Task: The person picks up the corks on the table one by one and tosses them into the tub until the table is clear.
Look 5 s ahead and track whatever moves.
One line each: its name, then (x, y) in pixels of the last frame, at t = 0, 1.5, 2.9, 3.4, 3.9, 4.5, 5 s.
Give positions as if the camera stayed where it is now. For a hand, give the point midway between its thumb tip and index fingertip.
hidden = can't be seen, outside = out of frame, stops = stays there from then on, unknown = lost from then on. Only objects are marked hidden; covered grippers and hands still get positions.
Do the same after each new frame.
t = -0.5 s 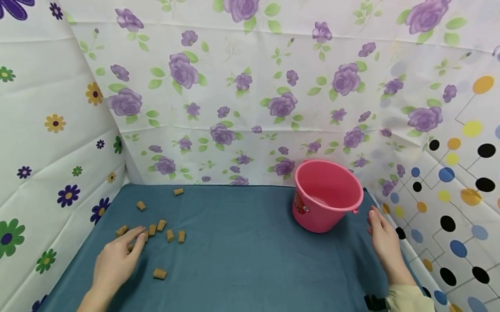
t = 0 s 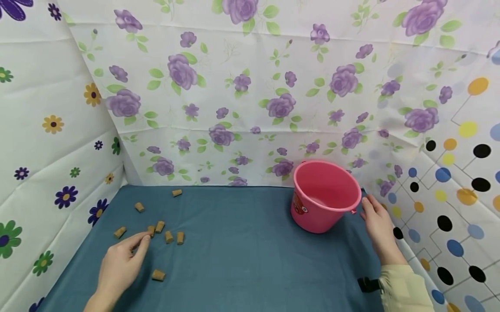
pink plastic bucket: (324, 197) (322, 198) (298, 215) (289, 214) (281, 213) stops
left hand: (152, 231) (152, 234) (167, 208) (167, 207) (175, 218) (180, 237) (182, 243)
right hand: (360, 192) (351, 189) (329, 203) (318, 204) (313, 201) stops

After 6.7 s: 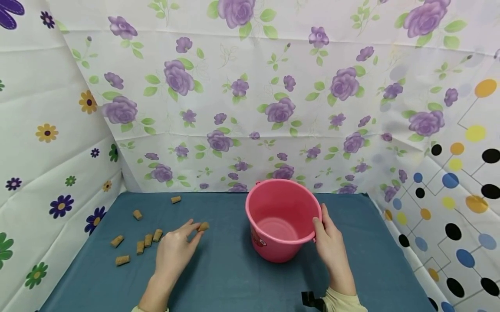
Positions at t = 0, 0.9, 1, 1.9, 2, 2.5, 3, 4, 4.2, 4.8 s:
tan cork: (203, 227) (216, 218) (216, 218) (246, 208) (250, 209) (260, 210) (270, 210) (279, 221) (275, 223) (264, 231)
left hand: (201, 227) (214, 218) (213, 218) (243, 209) (246, 209) (257, 210) (267, 209) (276, 210) (274, 209) (270, 210)

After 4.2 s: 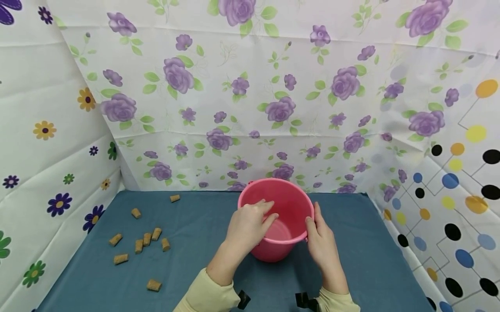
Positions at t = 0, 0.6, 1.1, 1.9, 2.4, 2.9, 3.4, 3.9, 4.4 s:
tan cork: (275, 223) (264, 230) stops
left hand: (273, 209) (270, 209) (262, 215) (224, 238) (184, 257) (166, 268) (163, 277) (160, 282) (154, 284)

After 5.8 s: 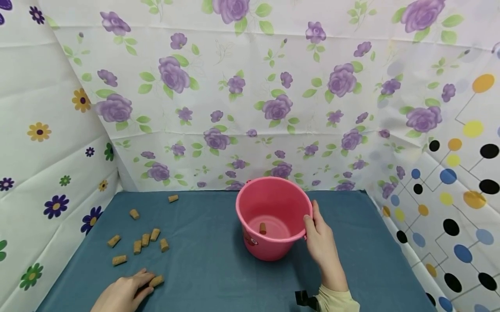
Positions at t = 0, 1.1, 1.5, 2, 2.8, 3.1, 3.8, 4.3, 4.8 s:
tan cork: (156, 282) (166, 275) (171, 273) (179, 267) (185, 260) (189, 258) (197, 255) (207, 251) (216, 248)
left hand: (157, 284) (168, 276) (173, 274) (180, 269) (185, 260) (190, 258) (198, 254) (208, 249) (217, 248)

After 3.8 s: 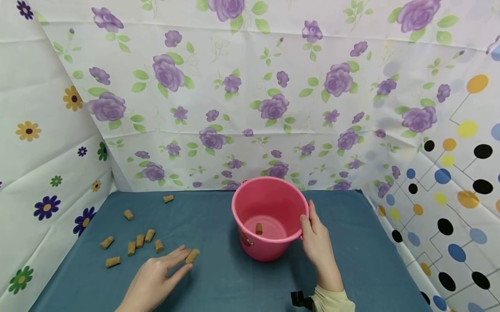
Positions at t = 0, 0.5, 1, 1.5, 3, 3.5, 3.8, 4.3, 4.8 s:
tan cork: (192, 257) (202, 252) (212, 249) (222, 246) (253, 225) (261, 221) (265, 219) (271, 213) (275, 214)
left hand: (193, 255) (203, 250) (212, 249) (222, 245) (252, 225) (259, 222) (263, 219) (269, 215) (273, 215)

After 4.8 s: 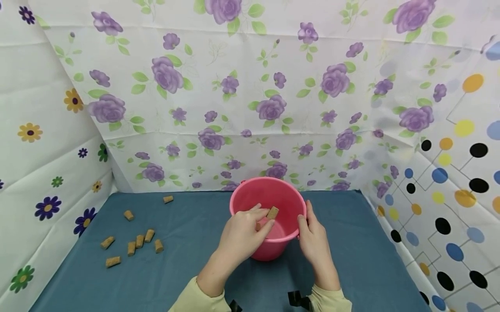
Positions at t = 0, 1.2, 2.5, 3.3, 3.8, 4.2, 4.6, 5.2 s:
left hand: (270, 215) (271, 215) (252, 219) (209, 219) (178, 221) (153, 232) (132, 247) (126, 257)

